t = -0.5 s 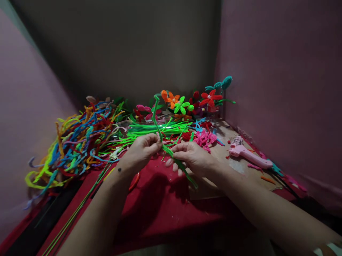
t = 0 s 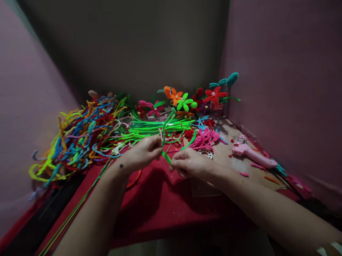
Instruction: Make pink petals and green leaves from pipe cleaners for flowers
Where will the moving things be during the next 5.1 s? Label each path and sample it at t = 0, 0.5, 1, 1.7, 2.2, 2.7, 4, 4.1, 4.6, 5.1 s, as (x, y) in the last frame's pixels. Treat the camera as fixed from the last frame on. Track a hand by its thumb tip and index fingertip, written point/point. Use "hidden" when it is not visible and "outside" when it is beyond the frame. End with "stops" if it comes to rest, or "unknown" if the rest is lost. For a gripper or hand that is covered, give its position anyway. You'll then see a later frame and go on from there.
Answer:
green pipe cleaner leaf: (166, 156) (166, 159) (175, 169) (183, 168) (184, 165) (182, 166) (181, 166) (179, 167) (172, 158) (172, 156)
left hand: (164, 149)/(160, 151) (169, 156)/(163, 159) (171, 156)/(165, 162) (169, 148)/(166, 154) (170, 147)/(169, 149) (172, 143)/(169, 145) (171, 141)/(169, 144) (170, 140)/(168, 144) (165, 136)/(162, 140) (168, 137)/(166, 144)
right hand: (171, 163)/(172, 171) (168, 161)/(170, 168) (169, 153)/(171, 156) (169, 153)/(169, 160) (172, 152)/(174, 160) (170, 152)/(168, 158) (170, 156)/(168, 160) (169, 157)/(167, 160) (171, 161)/(168, 167) (170, 162)/(167, 167)

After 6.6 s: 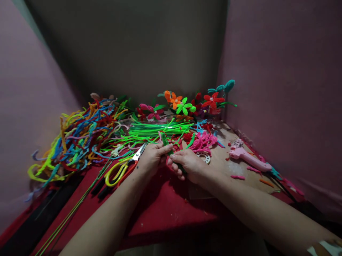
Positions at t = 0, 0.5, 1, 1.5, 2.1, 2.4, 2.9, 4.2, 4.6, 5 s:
green pipe cleaner leaf: (172, 153) (169, 153) (168, 152) (169, 154) (167, 155) (166, 157) (168, 161) (174, 162) (169, 151) (170, 152)
left hand: (174, 144)/(169, 154) (166, 140)/(155, 149) (162, 137)/(157, 143) (163, 139)/(155, 146) (157, 137)/(158, 140) (158, 139)/(154, 144) (165, 149)/(167, 145) (172, 165)/(171, 169) (159, 142)/(157, 150) (159, 141)/(157, 144)
right hand: (169, 156)/(169, 163) (168, 158)/(167, 165) (171, 159)/(169, 165) (171, 160)/(170, 165) (171, 162)/(171, 168) (169, 166)/(168, 173) (171, 170)/(170, 177) (172, 166)/(178, 171) (178, 156)/(180, 160) (176, 157)/(178, 163)

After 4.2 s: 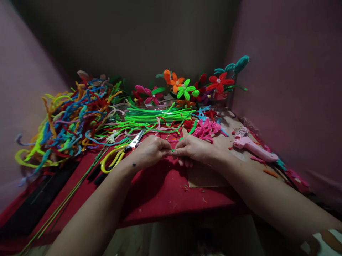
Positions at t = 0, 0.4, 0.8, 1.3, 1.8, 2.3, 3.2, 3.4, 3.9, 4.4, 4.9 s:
green pipe cleaner leaf: (173, 151) (168, 138) (168, 140) (170, 132) (168, 134) (169, 135) (167, 138) (168, 138) (165, 141) (170, 137) (169, 138)
left hand: (171, 153)/(169, 158) (156, 128)/(154, 138) (156, 128)/(154, 130) (165, 130)/(159, 135) (167, 132)/(159, 133) (165, 129)/(160, 131) (164, 127)/(156, 133) (160, 123)/(159, 123) (154, 121)/(152, 125) (161, 122)/(168, 125) (172, 128)/(175, 131)
right hand: (171, 154)/(177, 160) (177, 145)/(179, 149) (175, 146)/(177, 151) (175, 139)/(175, 146) (174, 142)/(173, 148) (173, 142)/(172, 147) (171, 145)/(170, 152) (172, 146)/(171, 151) (170, 150)/(169, 156) (172, 144)/(172, 151) (171, 147)/(170, 152)

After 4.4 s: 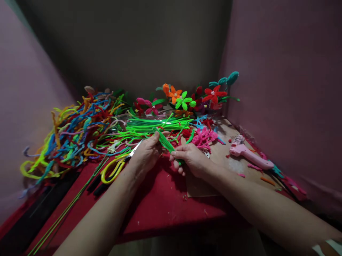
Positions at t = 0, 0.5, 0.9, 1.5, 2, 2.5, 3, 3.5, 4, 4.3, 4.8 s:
green pipe cleaner leaf: (168, 146) (168, 147) (163, 154) (164, 150) (174, 158) (175, 158) (176, 154) (164, 154) (173, 155) (175, 155) (170, 149)
left hand: (160, 132)/(167, 134) (170, 138)/(173, 140) (157, 133)/(161, 134) (157, 132)/(155, 127) (174, 163)/(172, 167) (172, 158)/(173, 162) (171, 155)/(173, 160) (157, 137)/(160, 143) (174, 156)/(177, 156) (172, 156)/(173, 162) (172, 152)/(170, 159)
right hand: (171, 153)/(171, 159) (170, 155)/(169, 161) (168, 163)/(168, 170) (169, 160)/(170, 166) (176, 166)/(177, 171) (177, 161)/(181, 165) (174, 149)/(175, 158) (178, 154)/(178, 158) (177, 155)/(179, 159) (177, 155)/(179, 161) (178, 143)/(178, 141)

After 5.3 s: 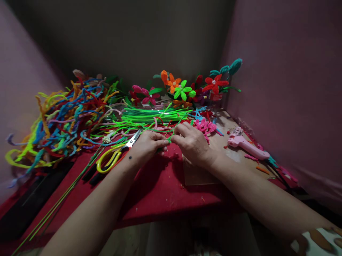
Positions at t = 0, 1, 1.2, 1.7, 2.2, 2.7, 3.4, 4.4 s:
green pipe cleaner leaf: (169, 140) (169, 132) (171, 133) (177, 147) (170, 133) (167, 131) (171, 133) (170, 137)
left hand: (171, 143)/(168, 149) (167, 134)/(170, 137) (168, 137)/(170, 140) (169, 147)/(171, 152) (167, 135)/(169, 137) (166, 134)/(168, 140) (168, 138)/(170, 141) (173, 137)/(172, 144)
right hand: (173, 138)/(173, 142) (171, 136)/(170, 139) (172, 139)/(172, 143) (173, 146)/(177, 147) (170, 138)/(171, 137) (173, 137)/(173, 137) (174, 137)/(176, 143) (175, 140)/(177, 143)

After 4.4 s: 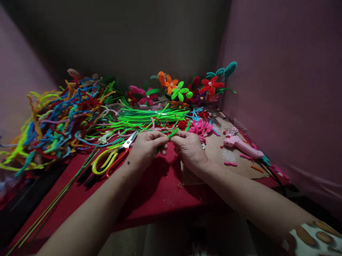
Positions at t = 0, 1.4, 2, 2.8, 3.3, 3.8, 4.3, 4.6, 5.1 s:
green pipe cleaner leaf: (168, 137) (164, 135) (167, 136) (169, 146) (161, 122) (157, 127) (159, 136) (161, 137) (158, 142)
left hand: (170, 138)/(170, 144) (167, 136)/(167, 138) (168, 138)/(169, 144) (165, 147)/(166, 152) (154, 128)/(154, 122) (170, 136)/(166, 142) (166, 133)/(165, 134) (166, 133)/(164, 136) (154, 125)/(151, 136)
right hand: (172, 140)/(174, 143) (175, 138)/(179, 142) (171, 136)/(172, 141) (170, 147)/(169, 152) (173, 136)/(173, 140) (167, 142)/(165, 147) (166, 149)/(168, 154) (163, 147)/(168, 152) (159, 150)/(167, 153)

